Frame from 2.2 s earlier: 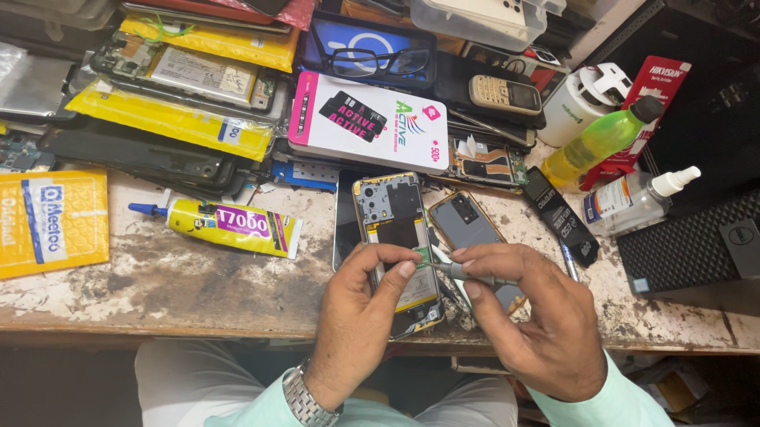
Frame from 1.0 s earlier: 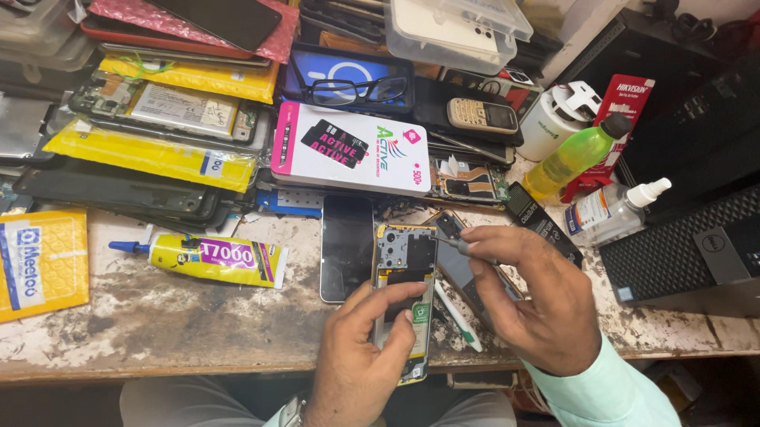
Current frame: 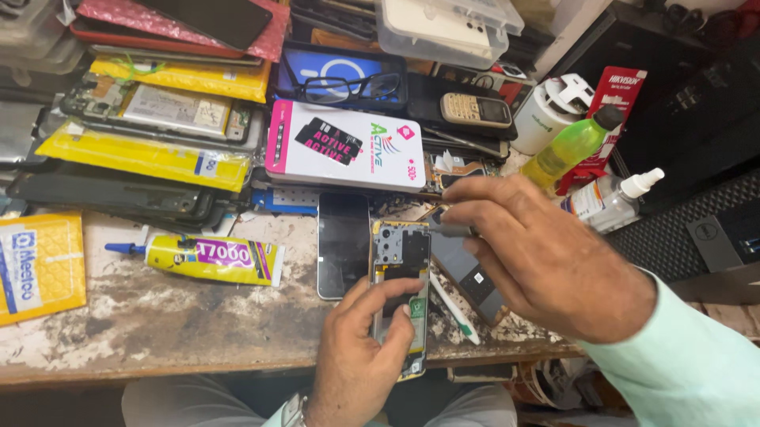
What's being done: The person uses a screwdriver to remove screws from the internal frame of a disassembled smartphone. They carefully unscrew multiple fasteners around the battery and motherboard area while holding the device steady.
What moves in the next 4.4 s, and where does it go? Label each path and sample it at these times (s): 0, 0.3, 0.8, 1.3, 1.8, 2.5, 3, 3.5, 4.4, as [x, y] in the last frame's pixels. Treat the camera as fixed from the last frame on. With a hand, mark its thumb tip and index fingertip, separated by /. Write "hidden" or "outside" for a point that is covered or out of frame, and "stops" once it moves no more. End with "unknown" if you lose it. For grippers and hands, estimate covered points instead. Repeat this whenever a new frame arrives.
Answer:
gray precision screwdriver: [461, 230] [458, 230] [460, 230] [461, 227] [455, 223] [544, 262] [547, 269] [490, 297] [484, 303]
left hand: [403, 313]/[415, 286] [405, 313]/[418, 286] [407, 315]/[418, 288] [405, 313]/[417, 286] [404, 311]/[415, 285] [400, 304]/[410, 275] [403, 302]/[411, 275] [415, 302]/[418, 280] [412, 298]/[415, 287]
right hand: [465, 249]/[455, 216] [459, 245]/[450, 216] [460, 239]/[453, 212] [456, 239]/[450, 208] [449, 237]/[447, 205] [537, 261]/[549, 251] [540, 270]/[553, 260] [496, 305]/[525, 292] [487, 313]/[515, 298]

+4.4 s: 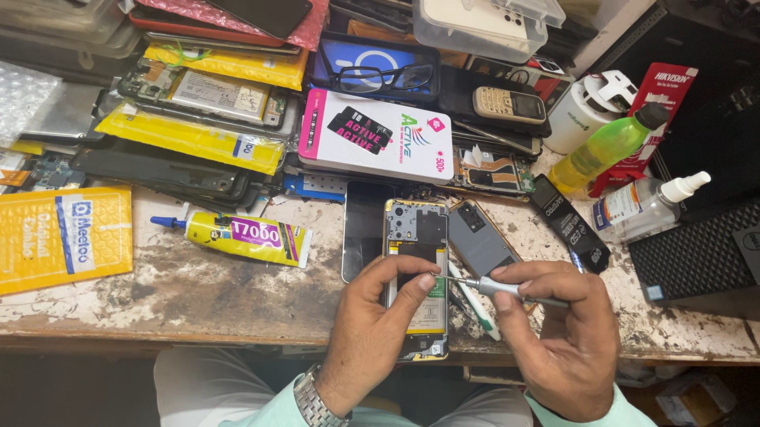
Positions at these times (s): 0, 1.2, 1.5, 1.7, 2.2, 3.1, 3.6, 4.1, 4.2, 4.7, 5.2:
gray precision screwdriver: [501, 289] [499, 290] [497, 292] [496, 293] [503, 270] [480, 259] [481, 258] [476, 258] [474, 258] [449, 230] [437, 220]
left hand: [430, 281]/[434, 272] [428, 278]/[428, 275] [427, 279]/[429, 275] [426, 278]/[430, 275] [428, 283]/[429, 281] [429, 288]/[431, 285] [426, 287]/[430, 286] [426, 288]/[429, 287] [425, 289]/[429, 286] [422, 277]/[424, 276] [419, 277]/[421, 276]
right hand: [504, 299]/[533, 286] [498, 300]/[526, 289] [494, 306]/[517, 292] [493, 309]/[516, 295] [500, 284]/[526, 272] [476, 275]/[496, 263] [477, 273]/[500, 262] [475, 274]/[494, 263] [470, 267]/[487, 256] [452, 241]/[442, 214] [439, 236]/[428, 209]

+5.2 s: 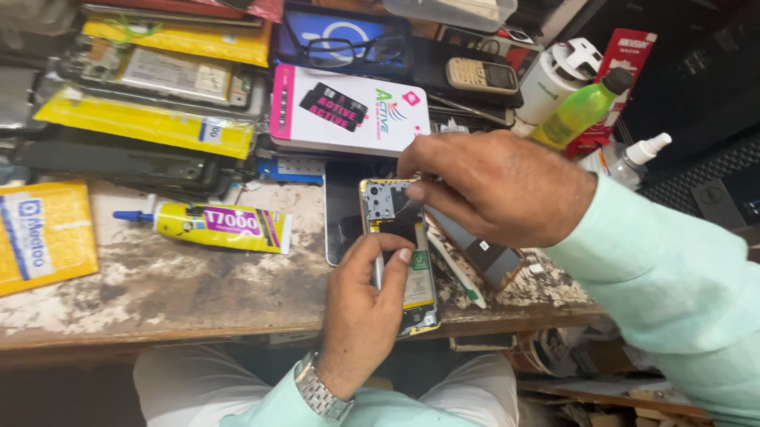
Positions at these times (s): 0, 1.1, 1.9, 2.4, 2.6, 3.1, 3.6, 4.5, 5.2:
gray precision screwdriver: [420, 192] [428, 200] [474, 220] [474, 253] [474, 256] [475, 257] [476, 259] [473, 260] [457, 231]
right hand: [423, 209]/[411, 181] [423, 213]/[417, 183] [477, 239]/[492, 220] [480, 267]/[501, 254] [478, 271]/[499, 259] [481, 269]/[506, 257] [479, 272]/[504, 261] [477, 273]/[505, 268] [461, 248]/[485, 235]

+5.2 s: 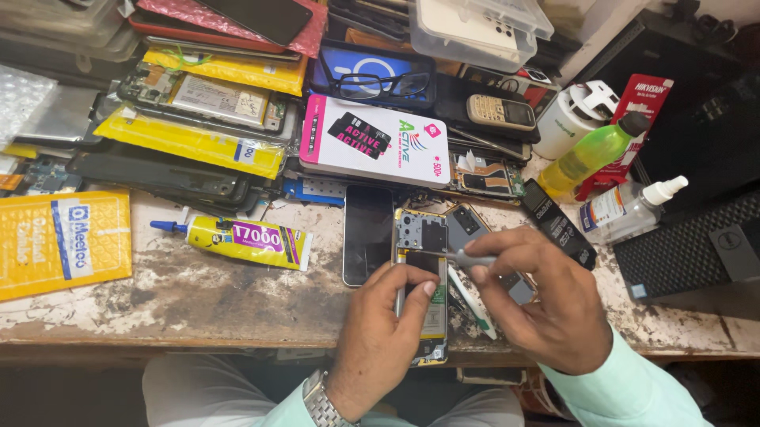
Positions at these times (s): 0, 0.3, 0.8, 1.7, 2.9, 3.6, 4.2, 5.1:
gray precision screwdriver: [473, 260] [453, 252] [442, 249] [436, 227] [431, 245] [496, 295] [482, 296] [469, 249]
right hand: [475, 277]/[500, 265] [455, 271]/[477, 256] [456, 276]/[463, 263] [435, 250]/[431, 218] [427, 258]/[418, 225] [502, 313]/[524, 300] [485, 314]/[506, 300] [470, 263]/[492, 252]

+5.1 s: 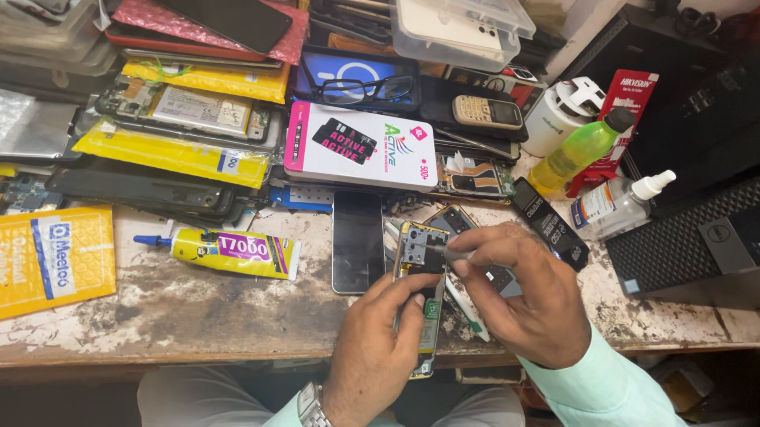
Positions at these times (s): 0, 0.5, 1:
right hand: [459, 267]/[480, 256] [455, 265]/[460, 235] [452, 253]/[446, 228]

